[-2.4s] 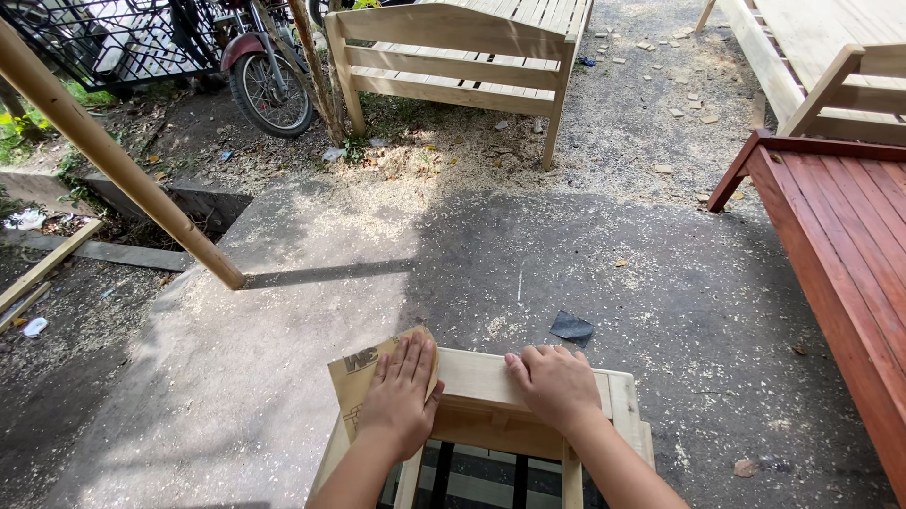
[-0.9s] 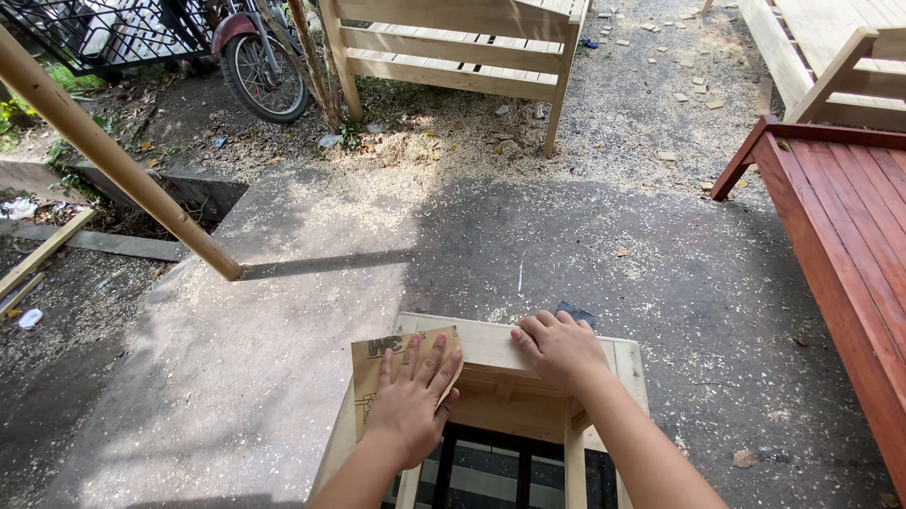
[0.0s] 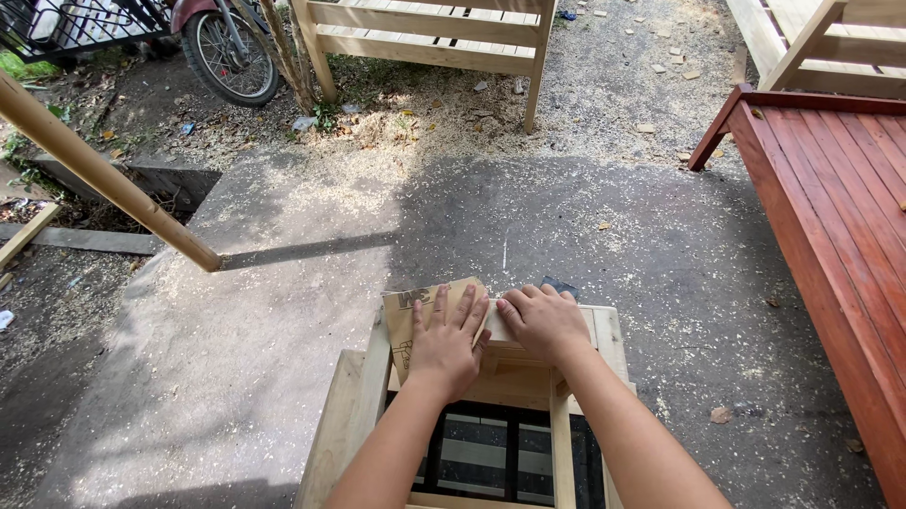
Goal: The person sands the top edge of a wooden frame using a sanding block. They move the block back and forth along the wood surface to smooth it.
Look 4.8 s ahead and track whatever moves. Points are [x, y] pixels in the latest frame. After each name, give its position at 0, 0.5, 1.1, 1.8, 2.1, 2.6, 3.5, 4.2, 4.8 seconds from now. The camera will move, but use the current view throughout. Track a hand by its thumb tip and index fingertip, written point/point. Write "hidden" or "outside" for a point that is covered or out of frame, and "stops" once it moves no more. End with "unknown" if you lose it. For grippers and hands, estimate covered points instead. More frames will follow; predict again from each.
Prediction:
folded sheet of sandpaper with tan 3M backing: [432, 322] [443, 320] [375, 310] [374, 337] [383, 326] [403, 327] [417, 319] [377, 310] [372, 323]
left hand: [486, 329]/[483, 291] [487, 324]/[485, 291] [430, 301]/[425, 271] [424, 332]/[414, 295] [436, 322]/[421, 275] [456, 337]/[442, 287] [470, 307]/[439, 280] [435, 290]/[408, 265] [420, 316]/[401, 279]
right hand: [503, 305]/[509, 302] [511, 304]/[516, 303] [535, 293]/[533, 286] [524, 298]/[526, 297] [522, 298]/[524, 299] [519, 300]/[524, 301] [510, 305]/[522, 311] stops

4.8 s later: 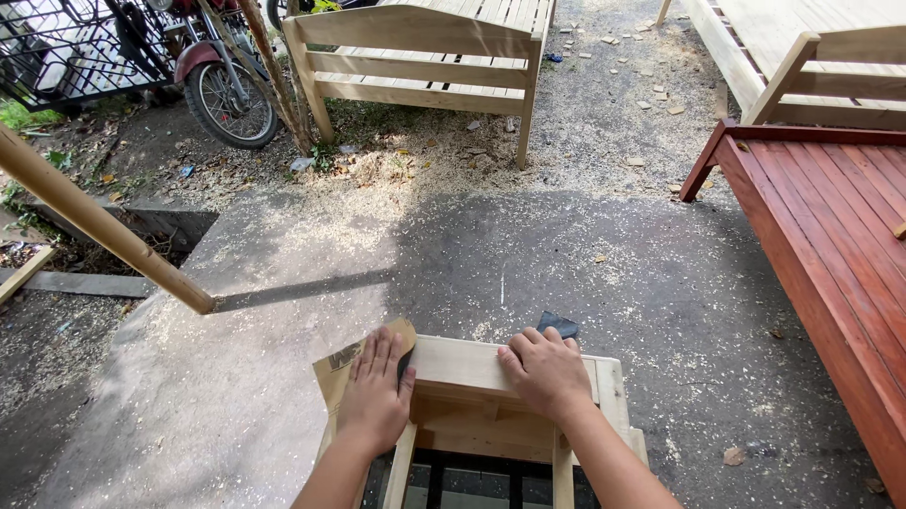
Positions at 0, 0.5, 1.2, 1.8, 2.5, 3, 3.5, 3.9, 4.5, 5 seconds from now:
folded sheet of sandpaper with tan 3M backing: [365, 368] [386, 383] [422, 337] [421, 344] [413, 374] [419, 343] [425, 331] [389, 418] [379, 432] [369, 438]
left hand: [415, 360]/[395, 321] [401, 396]/[384, 361] [443, 339]/[417, 308] [450, 337]/[422, 304] [442, 381]/[417, 342] [447, 342]/[423, 307] [451, 326]/[426, 293] [440, 426]/[418, 376] [436, 440]/[415, 384] [430, 451]/[414, 394]
right hand: [503, 352]/[515, 355] [485, 350]/[502, 334] [487, 344]/[513, 317] [489, 350]/[515, 322] [489, 352]/[515, 324] [488, 353]/[515, 325] [488, 350]/[515, 324] [488, 350]/[514, 323] [482, 351]/[510, 322] [479, 350]/[507, 323]

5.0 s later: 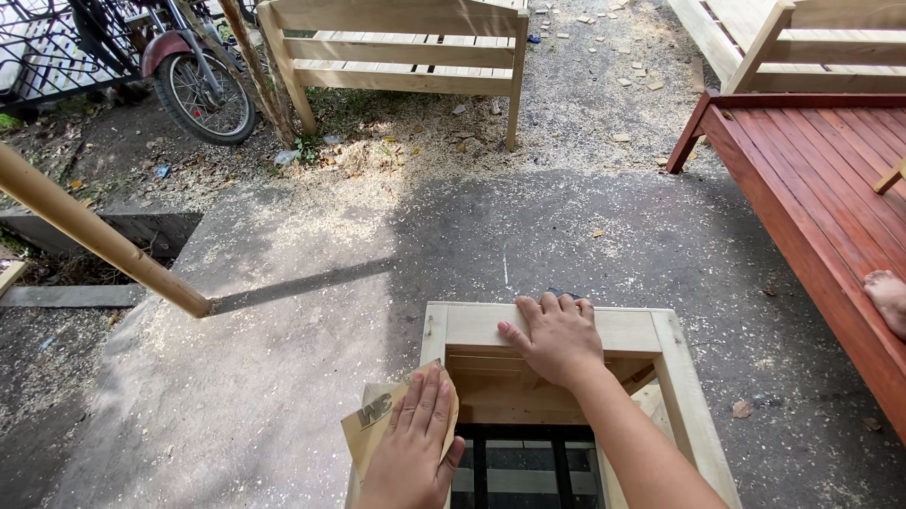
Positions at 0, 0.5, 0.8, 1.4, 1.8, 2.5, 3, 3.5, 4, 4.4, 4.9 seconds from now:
folded sheet of sandpaper with tan 3M backing: [401, 418] [405, 407] [397, 358] [390, 366] [386, 404] [404, 366] [404, 364] [401, 370] [397, 365] [388, 406] [389, 395]
left hand: [463, 426]/[442, 371] [459, 425]/[445, 371] [450, 362]/[433, 320] [448, 365]/[432, 325] [444, 407]/[434, 361] [463, 357]/[446, 319] [460, 367]/[445, 326] [457, 371]/[446, 333] [456, 373]/[441, 334] [448, 414]/[436, 369] [446, 394]/[433, 350]
right hand: [501, 324]/[523, 297] [505, 319]/[521, 289] [497, 334]/[509, 294] [492, 415]/[507, 366] [500, 418]/[512, 366] [505, 429]/[525, 379] [517, 428]/[536, 403] [519, 430]/[535, 416] [516, 434]/[534, 422] [515, 437]/[533, 429] [510, 440]/[530, 435]

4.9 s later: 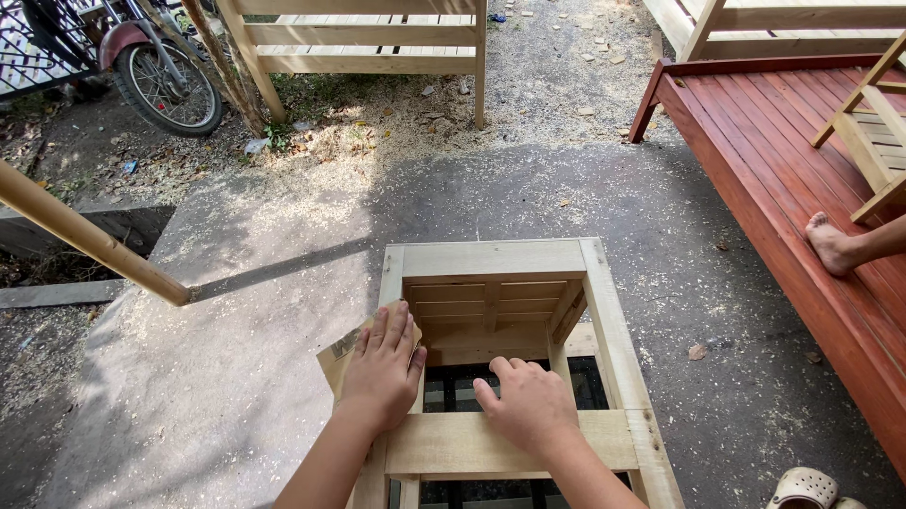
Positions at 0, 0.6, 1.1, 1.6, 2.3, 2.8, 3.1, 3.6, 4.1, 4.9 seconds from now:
folded sheet of sandpaper with tan 3M backing: [368, 353] [367, 343] [365, 350] [365, 360] [360, 383] [353, 376] [361, 357] [358, 330] [354, 335] [363, 320]
left hand: [421, 349]/[408, 312] [422, 339]/[405, 302] [423, 339]/[408, 304] [415, 383]/[411, 356] [410, 407]/[408, 383] [407, 415]/[402, 388] [415, 380]/[404, 353] [412, 353]/[399, 330] [415, 339]/[411, 321] [405, 325]/[405, 315]

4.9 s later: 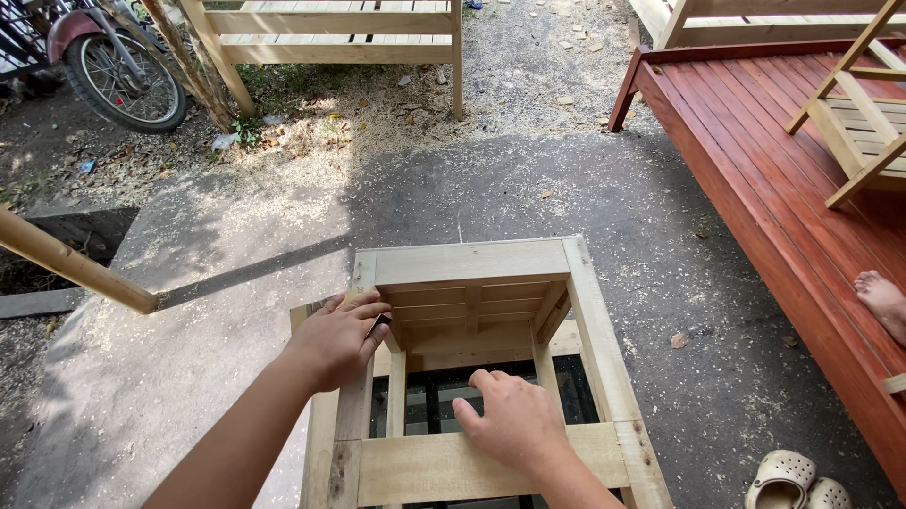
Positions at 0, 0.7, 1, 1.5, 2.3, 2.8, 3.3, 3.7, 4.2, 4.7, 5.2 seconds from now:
folded sheet of sandpaper with tan 3M backing: [340, 325] [355, 327] [348, 425] [365, 364] [363, 378] [358, 370] [359, 297] [356, 387] [347, 343] [353, 316] [348, 314]
left hand: [384, 328]/[385, 318] [396, 320]/[380, 285] [390, 421]/[373, 374] [395, 362]/[372, 323] [396, 380]/[372, 339] [399, 375]/[375, 333] [398, 281]/[371, 254] [402, 379]/[373, 338] [406, 332]/[384, 292] [412, 304]/[383, 265] [399, 291]/[371, 262]
right hand: [462, 403]/[480, 387] [459, 396]/[479, 386] [465, 402]/[489, 430] [468, 413]/[503, 437] [469, 426]/[501, 450] [471, 420]/[501, 446] [474, 419]/[505, 442] [470, 425]/[502, 449] [469, 428]/[499, 451] [466, 434]/[496, 457] [466, 429]/[492, 452]

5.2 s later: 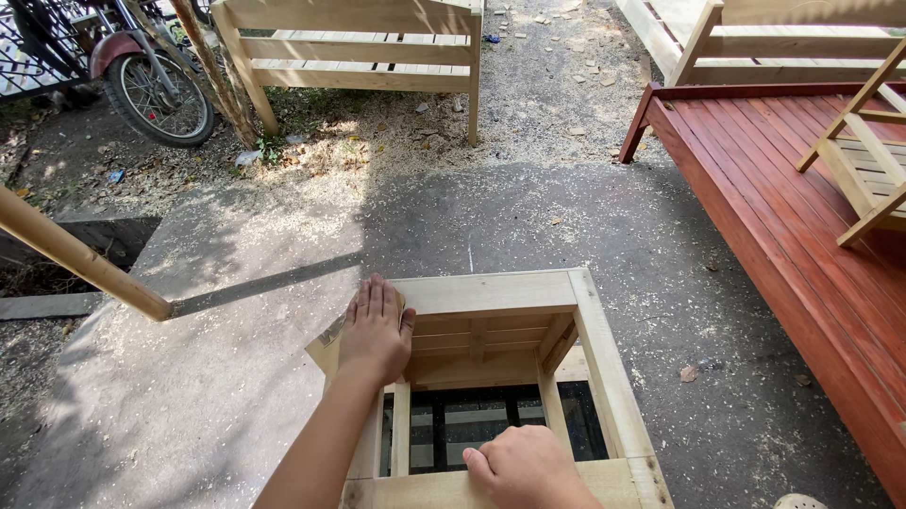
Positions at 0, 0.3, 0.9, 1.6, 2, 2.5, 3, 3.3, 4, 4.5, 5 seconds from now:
folded sheet of sandpaper with tan 3M backing: [358, 331] [355, 372] [359, 348] [357, 343] [359, 386] [347, 414] [388, 302] [466, 338] [482, 353] [426, 371] [437, 352]
left hand: [409, 310]/[383, 280] [412, 359]/[389, 322] [408, 329]/[383, 296] [406, 329]/[382, 297] [406, 372]/[383, 335] [407, 405]/[384, 359] [450, 284]/[426, 258] [506, 338]/[509, 336] [386, 362]/[366, 334] [402, 375]/[390, 347] [406, 380]/[396, 353]
right hand: [469, 452]/[495, 477] [472, 442]/[501, 468] [473, 437]/[497, 462] [474, 439]/[501, 466] [473, 443]/[501, 470] [472, 442]/[495, 467] [469, 455]/[491, 472] [506, 380]/[528, 334] [471, 361]/[469, 339] [413, 348]/[388, 356] [439, 348]/[416, 351]

